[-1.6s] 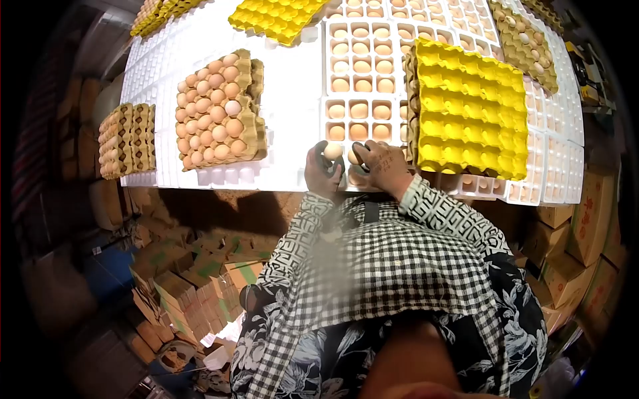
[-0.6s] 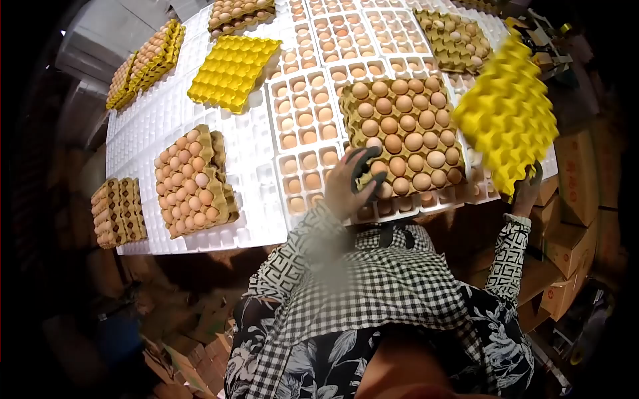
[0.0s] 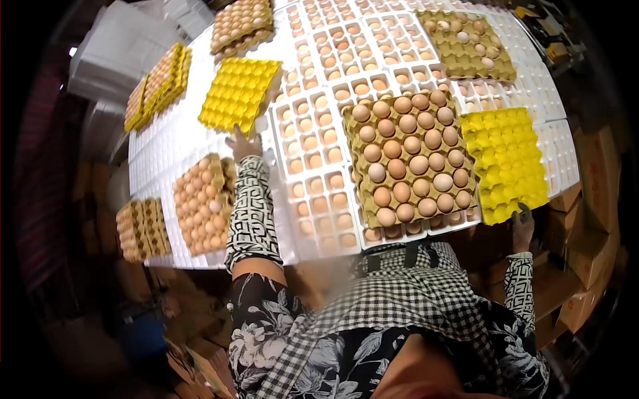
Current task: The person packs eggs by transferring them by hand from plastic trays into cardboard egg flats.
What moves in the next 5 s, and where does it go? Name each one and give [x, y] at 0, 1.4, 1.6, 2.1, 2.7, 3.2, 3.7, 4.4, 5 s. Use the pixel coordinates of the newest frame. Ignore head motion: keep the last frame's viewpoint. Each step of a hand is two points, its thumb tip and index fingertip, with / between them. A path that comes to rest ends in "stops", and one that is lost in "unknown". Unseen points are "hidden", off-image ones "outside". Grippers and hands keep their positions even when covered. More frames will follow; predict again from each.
yellow egg tray: [240, 94] [473, 170] [473, 170] [473, 170] hidden hidden hidden hidden hidden
handful of eggs: hidden hidden [380, 156] [374, 155] [352, 141] [357, 113] [372, 99] [247, 148] [248, 136]
handful of eggs: hidden hidden hidden [447, 117] [449, 112] [449, 92] [422, 85] [261, 111] [263, 133]
left hand: [258, 135]/[233, 125] [381, 216]/[379, 194] [375, 200]/[373, 181] [373, 177]/[370, 157] [346, 145]/[347, 137] [357, 119]/[356, 105] [384, 114]/[374, 106] [247, 149]/[238, 142] [239, 131]/[236, 125]
right hand: [515, 212]/[517, 203] [518, 204]/[517, 215] [525, 204]/[518, 211] [509, 207]/[503, 226] [450, 117]/[452, 104] [445, 98]/[441, 78] [420, 98]/[419, 93] [255, 113]/[259, 108] [281, 120]/[287, 101]

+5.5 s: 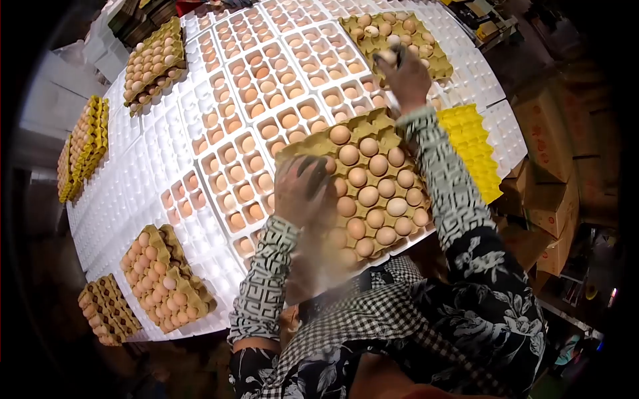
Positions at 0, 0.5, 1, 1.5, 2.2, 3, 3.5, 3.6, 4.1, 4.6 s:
handful of eggs: [326, 166] [331, 140] [287, 155] [303, 174] [199, 248] [189, 230] [192, 235] stops
handful of eggs: hidden [365, 147] [342, 151] [351, 173] [224, 227] [212, 226] stops
handful of eggs: hidden hidden hidden hidden hidden hidden [324, 217] [315, 220] [327, 199] [324, 227]
handful of eggs: hidden hidden hidden hidden hidden hidden [374, 176] [423, 152] [426, 135] [399, 140]
left hand: [324, 184]/[321, 158] [337, 143]/[342, 120] [310, 150]/[299, 148] [322, 179]/[316, 159] [205, 255]/[191, 248] [190, 226]/[182, 217] [334, 224]/[330, 201] [325, 222]/[320, 201] [335, 213]/[325, 180] [333, 247]/[331, 235]
right hand: [375, 58]/[394, 46] [369, 153]/[368, 137] [349, 149]/[347, 137] [367, 178]/[360, 163] [221, 243]/[224, 226] [263, 224]/[254, 206] [377, 201]/[372, 170] [420, 175]/[414, 145] [445, 144]/[429, 130] [406, 155]/[399, 134]

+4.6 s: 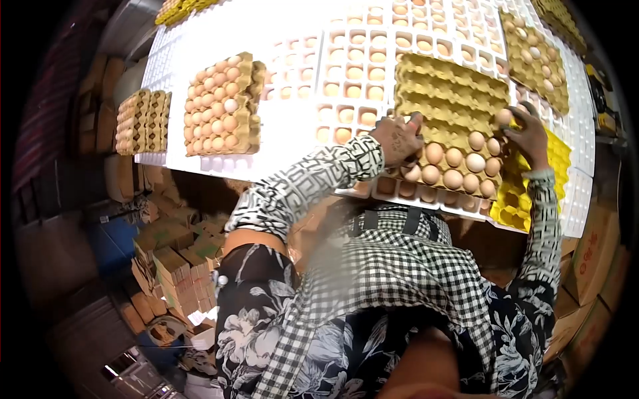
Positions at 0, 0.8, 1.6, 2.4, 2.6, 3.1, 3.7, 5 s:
handful of eggs: [409, 135] [275, 123] [280, 109] hidden hidden hidden hidden hidden
handful of eggs: [505, 118] [300, 125] [298, 124] hidden hidden hidden hidden hidden
handful of eggs: hidden hidden [391, 163] [437, 151] [472, 132] [482, 143] [371, 153] [197, 180]
handful of eggs: hidden hidden [448, 135] [489, 143] [498, 143] [503, 152] [478, 167] [221, 173]
left hand: [408, 154]/[412, 143] [278, 133]/[265, 118] [283, 141]/[280, 133] [429, 162]/[444, 146] [452, 120]/[458, 116] [468, 142]/[473, 126] [347, 130]/[376, 139] [201, 178]/[199, 172]
right hand: [507, 127]/[510, 108] [296, 131]/[285, 120] [320, 164]/[321, 149] [486, 149]/[493, 136] [488, 146]/[492, 136] [487, 148]/[506, 147] [496, 152]/[471, 150] [238, 182]/[228, 177]

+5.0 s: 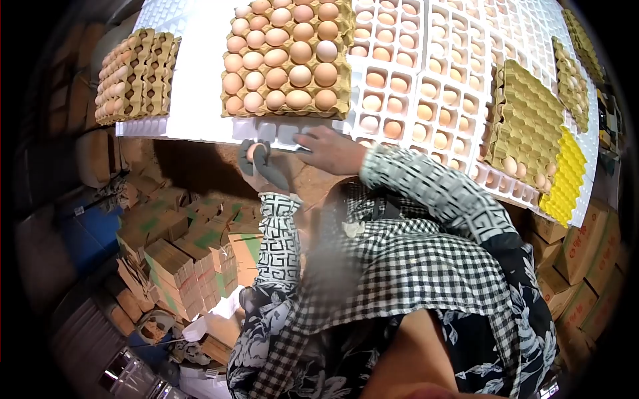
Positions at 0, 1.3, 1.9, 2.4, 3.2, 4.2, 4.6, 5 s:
cardboard egg flat: [525, 126] [525, 126] [525, 126] [525, 126] [525, 126] [565, 179] stops
handful of eggs: [517, 168] [546, 177] [525, 141] outside outside hidden hidden hidden
handful of eggs: [546, 180] [556, 188] [553, 171] [462, 10] outside hidden hidden hidden
left hand: [258, 148]/[249, 140] [536, 188]/[539, 175] [520, 133]/[520, 130] outside outside [509, 142]/[497, 124] [519, 138]/[513, 128] [504, 133]/[495, 108]
right hand: [316, 156]/[300, 150] [551, 187]/[553, 189] [552, 180]/[555, 168] [463, 19]/[455, 14] outside [558, 225]/[564, 207] [563, 161]/[568, 153] [557, 147]/[552, 145]

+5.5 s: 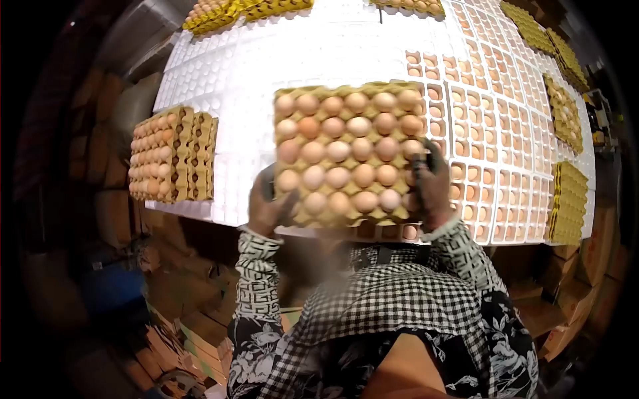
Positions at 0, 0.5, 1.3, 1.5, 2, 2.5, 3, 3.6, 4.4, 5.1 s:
cardboard flat of eggs: [349, 153] [343, 151] [462, 173] [475, 178] [473, 183] stops
stack of filled cardboard egg flats: [331, 159] [335, 166] [450, 185] [465, 189] hidden hidden hidden hidden hidden hidden
handful of eggs: hidden hidden hidden [454, 127] [489, 131] [490, 115] [485, 145] [360, 69] [356, 60] [360, 60]
handful of eggs: hidden hidden hidden [522, 143] [546, 144] [545, 144] [522, 146] [376, 57] stops
left hand: [296, 188]/[284, 164] [267, 145]/[285, 145] [408, 174]/[419, 174] [433, 164]/[434, 161] [506, 134]/[502, 120] [508, 119]/[507, 106] [489, 154]/[487, 140] [369, 66]/[358, 53] [359, 50]/[361, 42] [453, 135]/[462, 113]
right hand: [415, 153]/[419, 142] [405, 144]/[389, 144] [515, 189]/[504, 182] [522, 189]/[512, 184] [556, 148]/[552, 140] [554, 140]/[544, 128] [524, 156]/[524, 139] [380, 52]/[381, 48] [392, 64]/[393, 56] [520, 156]/[517, 145]

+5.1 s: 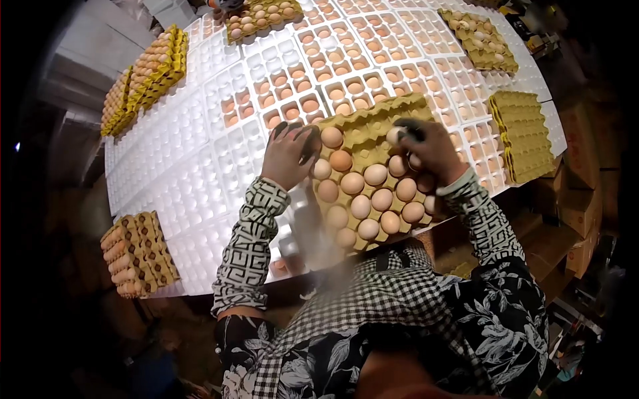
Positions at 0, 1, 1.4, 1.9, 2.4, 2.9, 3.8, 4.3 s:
handful of eggs: [312, 150] [309, 179] [275, 183] [195, 182] [176, 146] [181, 138] [219, 137] [219, 137]
handful of eggs: [397, 137] [338, 157] [400, 141] [321, 122] [214, 123] stops
handful of eggs: hidden hidden hidden hidden hidden hidden [395, 160] [386, 148]
handful of eggs: hidden hidden hidden hidden hidden hidden [464, 116] [473, 143]
left hand: [314, 155]/[313, 128] [324, 183]/[310, 159] [287, 167]/[280, 144] [227, 170]/[236, 165] [198, 143]/[187, 134] [195, 127]/[187, 118] [399, 167]/[400, 143] [392, 160]/[388, 124]
right hand: [401, 137]/[399, 123] [344, 156]/[344, 146] [406, 134]/[390, 138] [317, 119]/[306, 109] [218, 123]/[207, 128] [193, 113]/[187, 105] [464, 115]/[461, 106] [478, 141]/[464, 129]

